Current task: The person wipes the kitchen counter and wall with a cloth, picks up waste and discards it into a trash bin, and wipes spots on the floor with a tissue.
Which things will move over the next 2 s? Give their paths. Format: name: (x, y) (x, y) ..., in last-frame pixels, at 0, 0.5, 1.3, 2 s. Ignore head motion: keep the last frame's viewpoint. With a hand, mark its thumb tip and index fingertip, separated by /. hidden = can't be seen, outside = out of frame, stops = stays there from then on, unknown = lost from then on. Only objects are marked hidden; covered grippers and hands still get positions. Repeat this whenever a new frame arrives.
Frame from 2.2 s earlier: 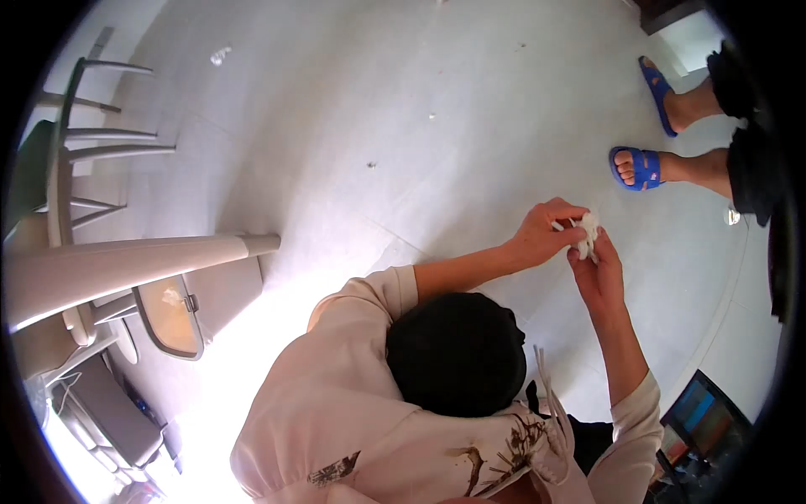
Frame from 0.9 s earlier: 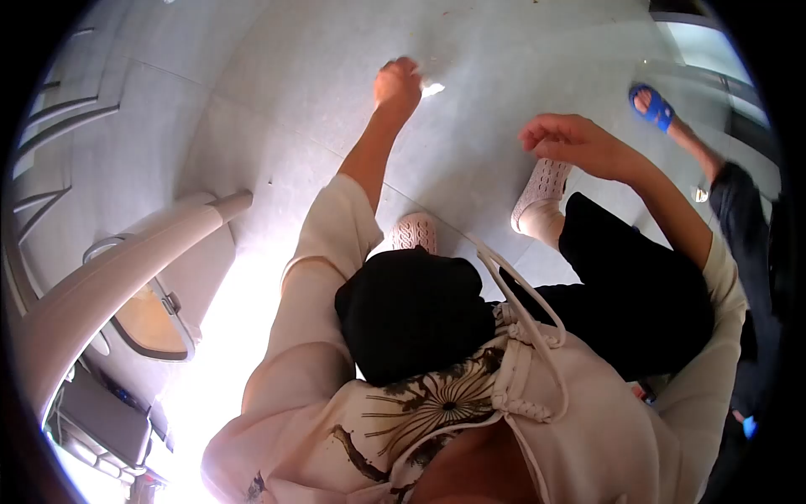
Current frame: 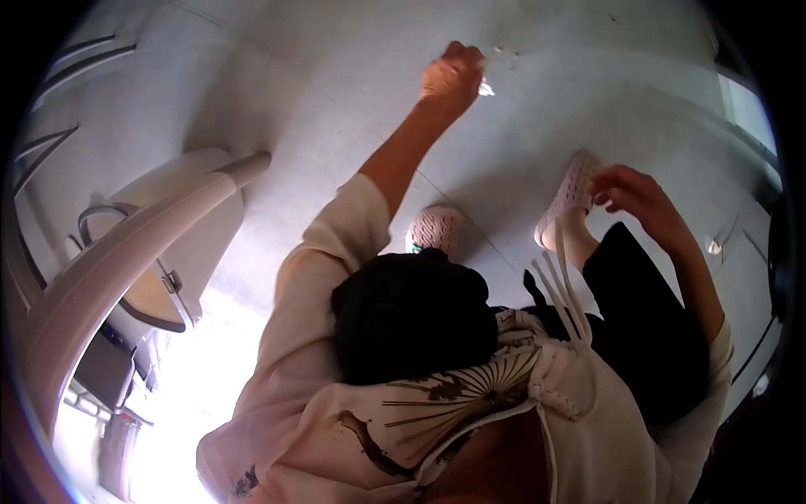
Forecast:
crumpled white tissue: (484, 82) (409, 191) (502, 108) (441, 135)
left hand: (459, 62)/(462, 55) (406, 191)/(403, 182) (499, 93)/(495, 89) (438, 126)/(423, 125)
right hand: (613, 192)/(598, 179) (620, 203)/(605, 191) (609, 174)/(594, 163) (734, 215)/(734, 194)

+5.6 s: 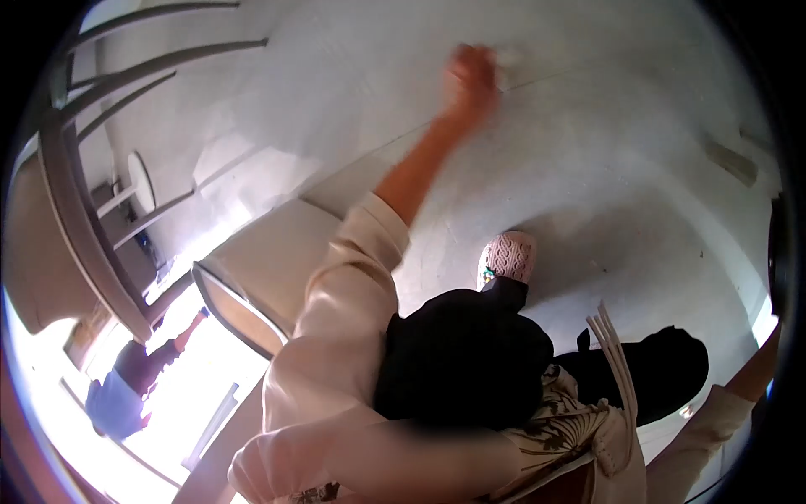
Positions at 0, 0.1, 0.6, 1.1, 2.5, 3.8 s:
crumpled white tissue: (501, 68) (395, 37) (333, 22) (328, 26) outside (600, 60)
left hand: (488, 75)/(488, 65) (382, 30)/(377, 25) (324, 26)/(323, 15) (317, 22)/(313, 16) outside (585, 23)/(594, 36)

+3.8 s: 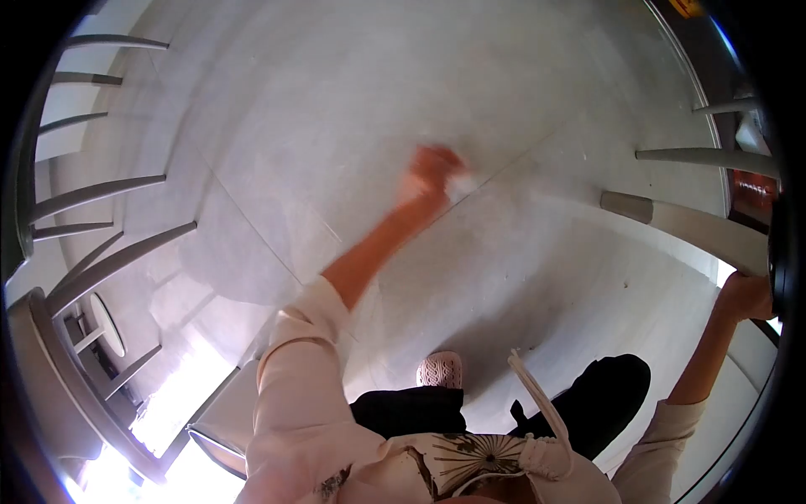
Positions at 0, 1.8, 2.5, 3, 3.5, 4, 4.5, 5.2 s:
crumpled white tissue: (460, 185) hidden (397, 163) (517, 265) (431, 239) (531, 285) (512, 295) (551, 302)

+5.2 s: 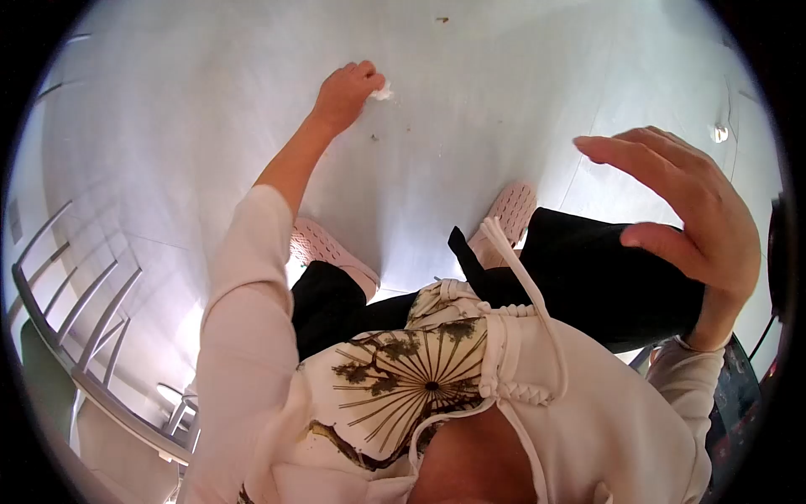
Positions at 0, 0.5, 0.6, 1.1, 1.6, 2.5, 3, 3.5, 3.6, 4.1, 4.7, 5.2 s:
crumpled white tissue: (382, 91) (343, 129) (368, 89) (392, 148) (464, 195) (455, 31) (507, 189) (516, 33) (526, 52) (596, 39) (705, 88) (671, 240)
left hand: (361, 91)/(374, 88) (327, 130)/(341, 125) (347, 88)/(362, 84) (376, 142)/(385, 142) (454, 192)/(456, 189) (455, 32)/(459, 28) (496, 186)/(502, 183) (511, 30)/(515, 23) (524, 40)/(521, 30) (583, 37)/(572, 28) (620, 32)/(609, 27) (584, 49)/(576, 47)
right hand: (626, 249)/(600, 144) (648, 258)/(626, 155) (644, 256)/(621, 149) (643, 294)/(625, 178) (660, 287)/(648, 180) (681, 233)/(684, 175) (665, 139)/(659, 110) (588, 89)/(572, 75) (580, 58)/(560, 51) (632, 19)/(593, 10) (705, 93)/(695, 88) (670, 235)/(667, 240)

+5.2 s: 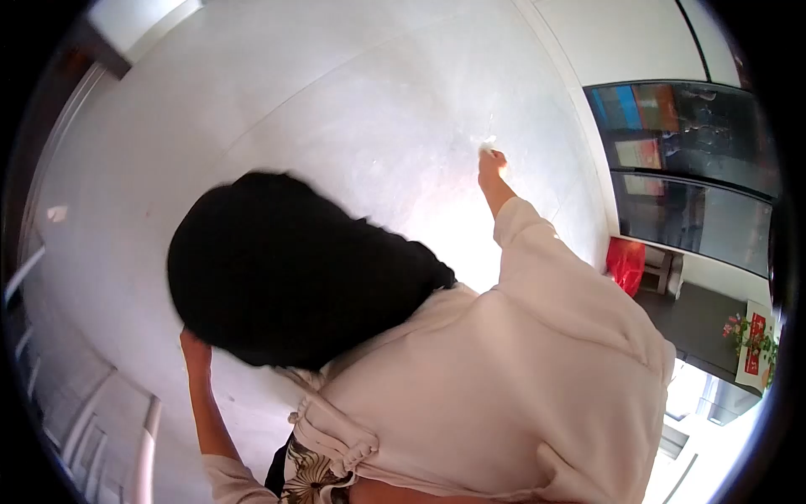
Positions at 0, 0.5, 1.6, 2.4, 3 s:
crumpled white tissue: (486, 147) (501, 127) outside (302, 14) outside
left hand: (194, 320)/(196, 311) (167, 212)/(167, 211) (194, 125)/(178, 115) stops
right hand: (479, 147)/(485, 150) (499, 129)/(504, 129) outside (318, 11)/(310, 10) outside

